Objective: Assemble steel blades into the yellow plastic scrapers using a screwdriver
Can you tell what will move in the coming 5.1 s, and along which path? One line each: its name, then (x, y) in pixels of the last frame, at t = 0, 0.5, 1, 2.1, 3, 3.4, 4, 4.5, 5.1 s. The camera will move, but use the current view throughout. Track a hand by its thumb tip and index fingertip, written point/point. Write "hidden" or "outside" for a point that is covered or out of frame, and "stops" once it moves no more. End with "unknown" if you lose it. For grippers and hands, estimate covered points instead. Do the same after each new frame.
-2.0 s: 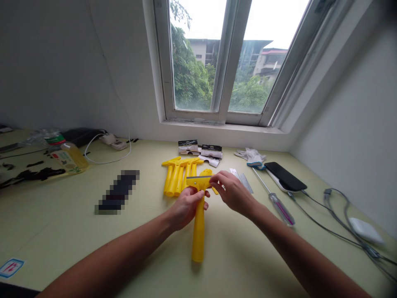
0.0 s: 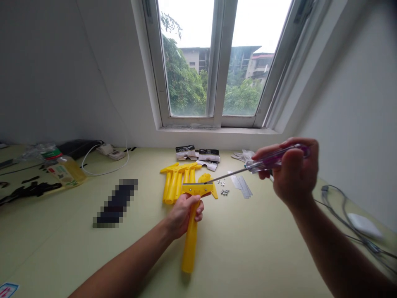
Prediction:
purple-handled screwdriver: (254, 166) (252, 173) (252, 171) (249, 169) (248, 172) (250, 178) (244, 184) (243, 178) (233, 181)
right hand: (297, 151)/(289, 148) (292, 158)/(285, 154) (282, 152)/(279, 152) (279, 145)/(277, 148) (276, 150)/(276, 150) (283, 173)/(279, 157) (265, 189)/(264, 172) (257, 165)/(269, 168) (259, 188)/(249, 171)

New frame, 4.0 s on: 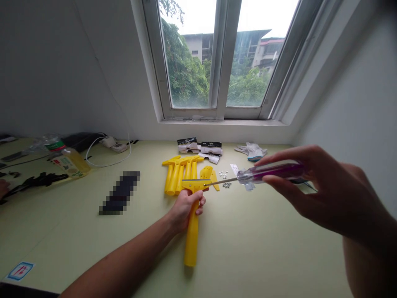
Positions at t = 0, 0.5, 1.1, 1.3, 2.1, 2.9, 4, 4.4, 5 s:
yellow plastic scraper: (193, 218) (192, 218) (192, 216) (192, 216) (194, 216) (192, 213) stops
purple-handled screwdriver: (247, 176) (237, 172) (229, 174) (233, 172) (266, 166) (251, 170) (234, 167) (246, 165) (251, 165)
left hand: (206, 192)/(207, 190) (204, 190)/(203, 187) (202, 189)/(201, 186) (204, 190)/(203, 188) (203, 187)/(200, 183) (199, 184)/(196, 187) (196, 182)/(193, 184) (198, 183)/(195, 183) (200, 183)/(196, 187)
right hand: (269, 182)/(269, 164) (262, 158)/(275, 160) (262, 182)/(253, 164) (262, 167)/(266, 160) (276, 155)/(270, 143) (261, 166)/(263, 166) (261, 164)/(260, 156) (259, 168)/(253, 154) (257, 166)/(256, 153)

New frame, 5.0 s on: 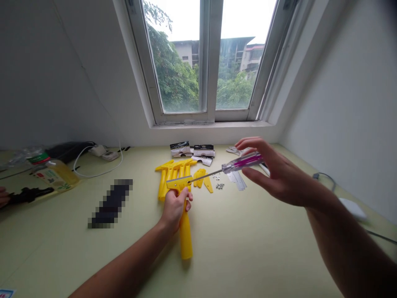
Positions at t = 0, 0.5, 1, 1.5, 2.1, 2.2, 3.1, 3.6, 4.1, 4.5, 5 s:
yellow plastic scraper: (184, 215) (185, 215) (183, 215) (183, 217) (180, 216) (184, 215) (195, 204) (195, 199) (192, 190) (180, 147) (186, 159)
purple-handled screwdriver: (230, 166) (230, 165) (227, 168) (229, 164) (273, 160) (273, 162) (257, 184) stops
black and white card sleeve: (204, 151) (204, 151) (204, 151) (204, 151) (204, 151) (204, 151) (204, 151) (200, 150) (209, 145) (197, 187) (198, 185)
left hand: (192, 187)/(189, 190) (191, 186)/(189, 191) (192, 187)/(187, 192) (192, 187)/(187, 191) (188, 183)/(189, 188) (188, 184)/(192, 190) (198, 181)/(190, 182) (199, 183)/(193, 184) (193, 173)/(185, 165) (179, 138)/(157, 129) (188, 150)/(163, 139)
right hand: (242, 166)/(241, 154) (243, 160)/(244, 148) (241, 168)/(237, 157) (237, 161)/(240, 155) (293, 159)/(300, 152) (292, 167)/(299, 162) (233, 170)/(232, 170) (203, 153)/(210, 153) (214, 148)/(214, 148) (209, 182)/(209, 184) (209, 182)/(208, 184)

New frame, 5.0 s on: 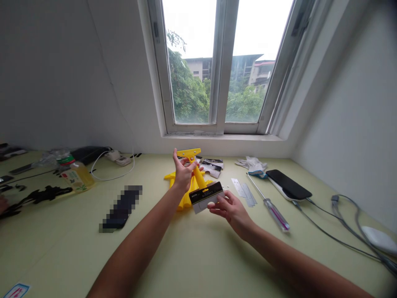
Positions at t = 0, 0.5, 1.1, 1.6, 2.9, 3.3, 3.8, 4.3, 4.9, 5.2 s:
yellow plastic scraper: (196, 170) (200, 173) (202, 175) (214, 172) (208, 175) (207, 180) (211, 184) (222, 200) (237, 219) (224, 218)
black and white card sleeve: (207, 198) (210, 196) (210, 198) (222, 196) (219, 197) (221, 199) (217, 200) (220, 198) (229, 185) (221, 183)
left hand: (198, 162)/(175, 149) (201, 166)/(179, 155) (204, 168)/(199, 165) (194, 173)/(200, 165) (198, 169)/(202, 169) (203, 175)/(202, 171) (207, 179)/(208, 175) (215, 192)/(218, 184) (220, 195)/(221, 185) (213, 183)/(216, 179)
right hand: (218, 195)/(217, 197) (221, 193)/(222, 197) (222, 191)/(221, 194) (232, 184)/(230, 185) (229, 186)/(229, 188) (229, 185)/(231, 187) (227, 189)/(230, 184) (223, 197)/(220, 181) (232, 183)/(234, 179) (231, 186)/(228, 178)

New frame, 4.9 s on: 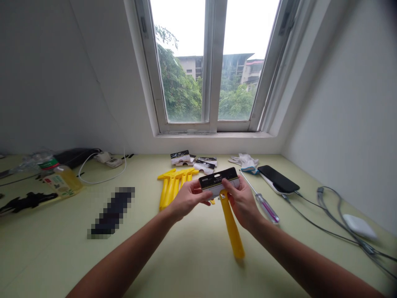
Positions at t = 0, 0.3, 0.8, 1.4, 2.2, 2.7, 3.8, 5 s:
yellow plastic scraper: (228, 215) (215, 216) (203, 220) (156, 183) (151, 179) hidden (149, 178) (149, 178)
black and white card sleeve: (220, 182) (213, 181) (210, 188) (168, 158) (159, 167) (156, 165) stops
left hand: (212, 192)/(213, 183) (205, 182)/(209, 177) (202, 180)/(204, 181) (161, 152)/(161, 154) (152, 157)/(151, 160) (167, 162)/(174, 160) (183, 171)/(184, 176) (172, 180)/(166, 178)
right hand: (224, 180)/(226, 176) (223, 183)/(220, 176) (217, 189)/(213, 185) (207, 211)/(209, 213) (206, 217)/(208, 219) (206, 218)/(208, 220) (208, 216)/(210, 218) (231, 177)/(233, 175)

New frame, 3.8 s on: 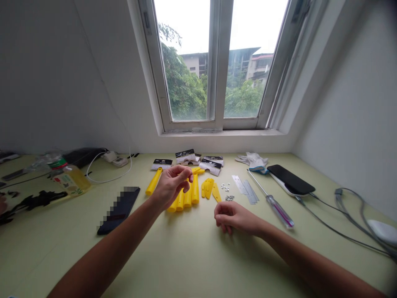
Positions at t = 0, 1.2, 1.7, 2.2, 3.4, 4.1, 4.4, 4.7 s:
yellow plastic scraper: (172, 197) (170, 189) (175, 206) (178, 216) (213, 233) (212, 245) (209, 247) (206, 248)
steel scraper blade: (239, 185) (239, 185) (239, 183) hidden (234, 195) (224, 208) (221, 211) (217, 210)
left hand: (190, 172)/(190, 177) (177, 179)/(172, 177) (183, 196)/(179, 190) (189, 205)/(187, 197) (222, 217)/(224, 205) (222, 216)/(222, 211) (220, 207)/(217, 211) (217, 206)/(214, 211)
right hand: (216, 218)/(219, 221) (239, 176)/(241, 175) (232, 170)/(233, 168) unknown

